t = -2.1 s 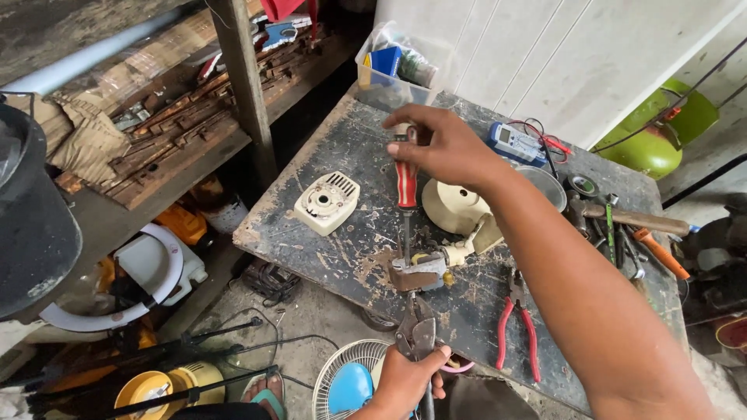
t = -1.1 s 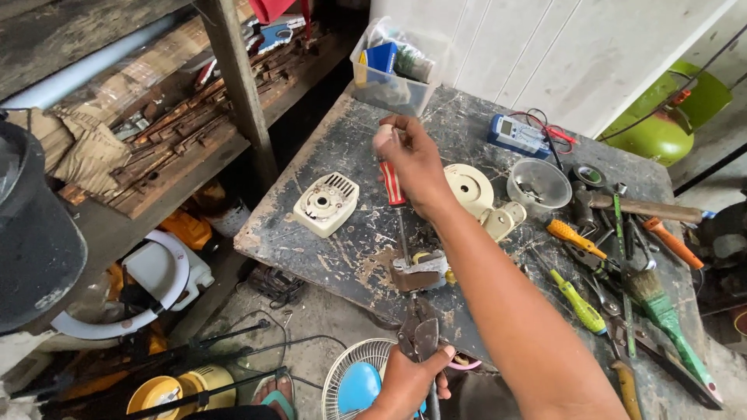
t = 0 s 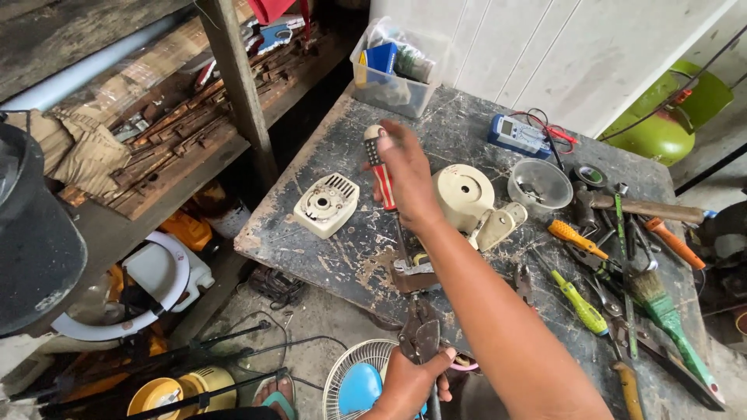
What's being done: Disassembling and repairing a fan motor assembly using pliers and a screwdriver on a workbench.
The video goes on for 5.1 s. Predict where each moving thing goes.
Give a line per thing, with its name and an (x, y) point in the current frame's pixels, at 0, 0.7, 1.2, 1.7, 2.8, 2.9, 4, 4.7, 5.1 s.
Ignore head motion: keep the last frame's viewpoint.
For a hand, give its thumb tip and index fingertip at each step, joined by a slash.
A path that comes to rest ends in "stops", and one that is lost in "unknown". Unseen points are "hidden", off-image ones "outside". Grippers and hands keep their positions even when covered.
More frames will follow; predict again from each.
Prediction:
red and white handled screwdriver: (386, 192) (390, 192) (385, 191) (395, 190) (447, 157) (488, 164) (607, 305) stops
steel locking pliers: (425, 350) (424, 351) (425, 351) (430, 356) (437, 362) (437, 362) (484, 382) (490, 377) (515, 381)
left hand: (453, 348)/(452, 355) (452, 348)/(451, 356) (454, 348)/(452, 360) (460, 356)/(453, 368) (464, 366)/(460, 372) (464, 369)/(461, 376) (493, 366)/(496, 393) (502, 380)/(509, 394) (506, 396)/(519, 392)
right hand: (382, 142)/(380, 124) (396, 144)/(397, 126) (376, 154)/(387, 138) (384, 157)/(402, 137) (437, 132)/(455, 113) (472, 156)/(487, 140) outside outside outside

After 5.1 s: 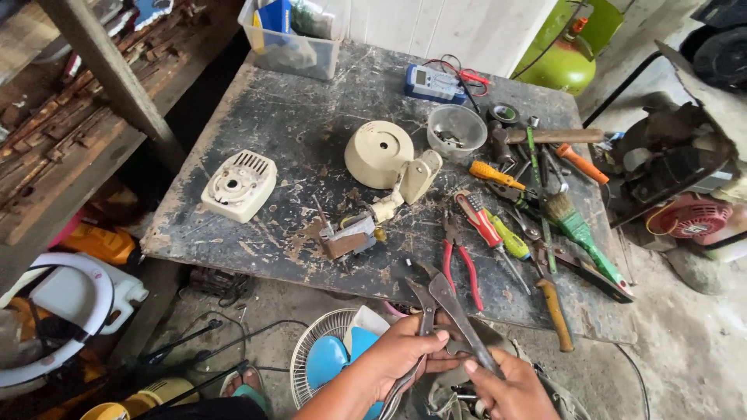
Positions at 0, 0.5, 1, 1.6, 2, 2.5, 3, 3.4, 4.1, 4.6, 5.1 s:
steel locking pliers: (441, 317) (514, 277) (510, 244) (507, 231) stops
long thin screw: (321, 211) (321, 211) (321, 211) hidden hidden hidden hidden hidden (327, 226) (367, 226) (386, 228)
left hand: (446, 333)/(457, 326) (406, 283)/(410, 273) (393, 274)/(406, 267) (398, 246)/(399, 237) (405, 238)/(404, 232) (333, 232)/(329, 206) (325, 233)/(328, 219) (326, 227)/(334, 223) (318, 222)/(326, 224) (352, 221)/(358, 211) (372, 218)/(374, 214)
right hand: (465, 359)/(463, 367) (554, 318)/(548, 328) (547, 248)/(555, 242) (452, 245)/(451, 230) (410, 242)/(405, 233) (397, 235)/(393, 228) (407, 244)/(400, 239) (408, 249)/(398, 241) (405, 253)/(398, 247) (393, 247)/(389, 238) (400, 241)/(396, 233)

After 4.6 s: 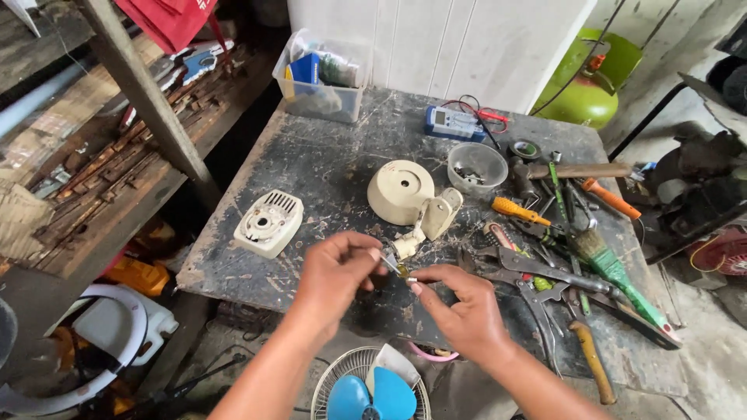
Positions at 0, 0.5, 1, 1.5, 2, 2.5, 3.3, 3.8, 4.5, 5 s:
long thin screw: (390, 265) (408, 267) (418, 269) (423, 275) (422, 276) (422, 278) (415, 278) (417, 278) (419, 277) hidden
left hand: (375, 260)/(381, 250) (395, 258)/(396, 253) (402, 263)/(402, 264) (406, 268)/(405, 266) (404, 268)/(403, 267) (408, 273)/(407, 270) (404, 271)/(407, 274) (403, 272)/(405, 271) (406, 274)/(407, 272) (372, 258)/(376, 244)
right hand: (416, 287)/(412, 277) (423, 282)/(419, 273) (431, 281)/(429, 269) (444, 267)/(434, 305) (445, 271)/(431, 304) (444, 273)/(433, 305) (432, 284)/(428, 291) (429, 287)/(428, 282) (435, 285)/(430, 281) (481, 253)/(477, 247)

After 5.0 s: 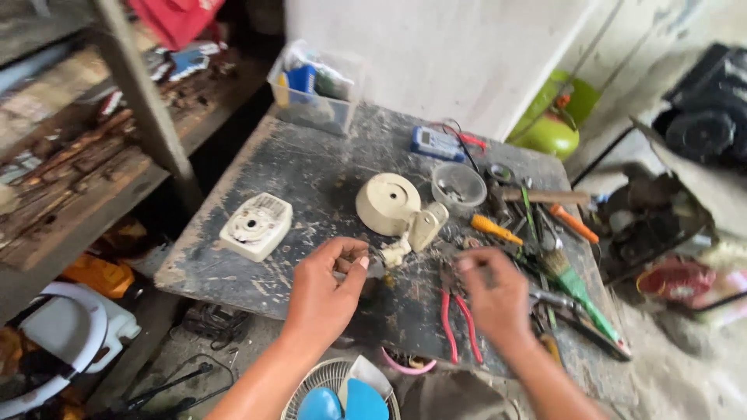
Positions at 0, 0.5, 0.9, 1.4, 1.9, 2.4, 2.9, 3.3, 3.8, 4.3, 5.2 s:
small metal bearing bracket: hidden hidden hidden hidden (379, 275) (377, 289) (373, 296) (383, 304) (404, 302) (413, 299) (412, 290)
left hand: (365, 263)/(369, 250) (326, 257)/(332, 248) (329, 296)/(341, 284) (342, 327)/(347, 274) (361, 287)/(351, 255) (366, 286)/(354, 262) (360, 275)/(350, 264) (356, 272)/(348, 264) stops
right hand: (464, 263)/(461, 258) (480, 208)/(485, 202) (442, 299)/(437, 288) (392, 312)/(390, 287) (385, 291)/(385, 263) (369, 301)/(378, 284) (364, 303)/(372, 287) (376, 316)/(384, 301) (408, 308)/(401, 294) (405, 304)/(406, 287) (378, 312)/(377, 310)

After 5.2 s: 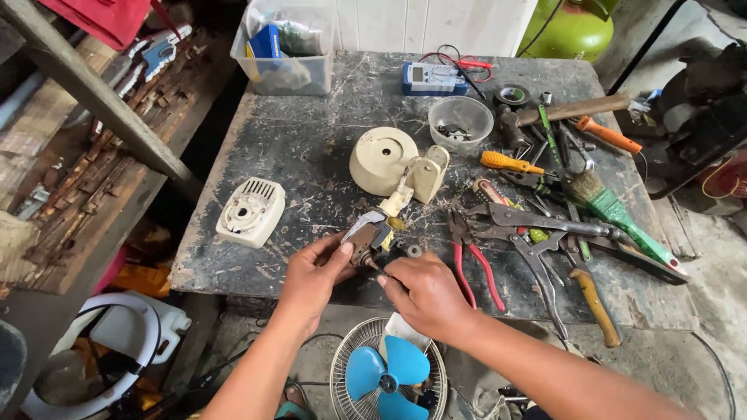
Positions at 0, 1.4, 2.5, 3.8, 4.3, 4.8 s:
small fan motor with yellow coil: (368, 238) (380, 252) (373, 250) (379, 249) stops
rotor shaft with silver motor bracket: (362, 225) (369, 244) (364, 243) (372, 236) stops
left hand: (350, 244)/(348, 235) (344, 248)/(349, 235) (337, 234)/(336, 249) (363, 244)/(358, 239) (364, 244)/(345, 230) (364, 249)/(337, 217)
right hand: (384, 278)/(384, 276) (401, 284)/(408, 295) (393, 277)/(402, 287) (385, 282)/(396, 290) (388, 280)/(394, 289) (389, 282)/(403, 291)

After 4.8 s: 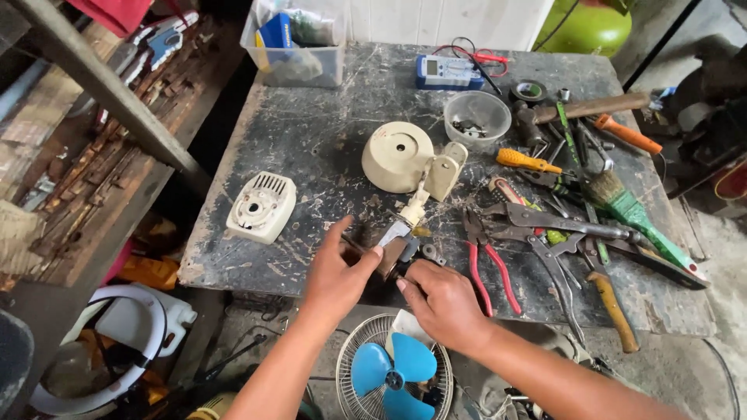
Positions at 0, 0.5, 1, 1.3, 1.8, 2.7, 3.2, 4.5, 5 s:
small fan motor with yellow coil: (396, 251) (410, 239) (420, 247) (422, 251) (419, 254) (380, 239) stops
rotor shaft with silver motor bracket: (385, 239) (394, 235) (404, 236) (405, 237) (401, 239) (368, 246) (370, 245) (346, 197) (354, 205)
left hand: (379, 249)/(350, 216) (394, 243)/(348, 213) (403, 245)/(336, 212) (404, 245)/(339, 207) (400, 248)/(338, 207) (396, 259)/(316, 192) (395, 259)/(335, 190) (358, 189)/(311, 174) (351, 176)/(336, 185)
right hand: (402, 282)/(416, 292) (399, 250)/(419, 273) (412, 261)/(438, 247) (419, 262)/(441, 252) (419, 264)/(438, 253) (400, 280)/(401, 242) (407, 274)/(398, 243) (405, 277)/(409, 238) (359, 264)/(404, 228)

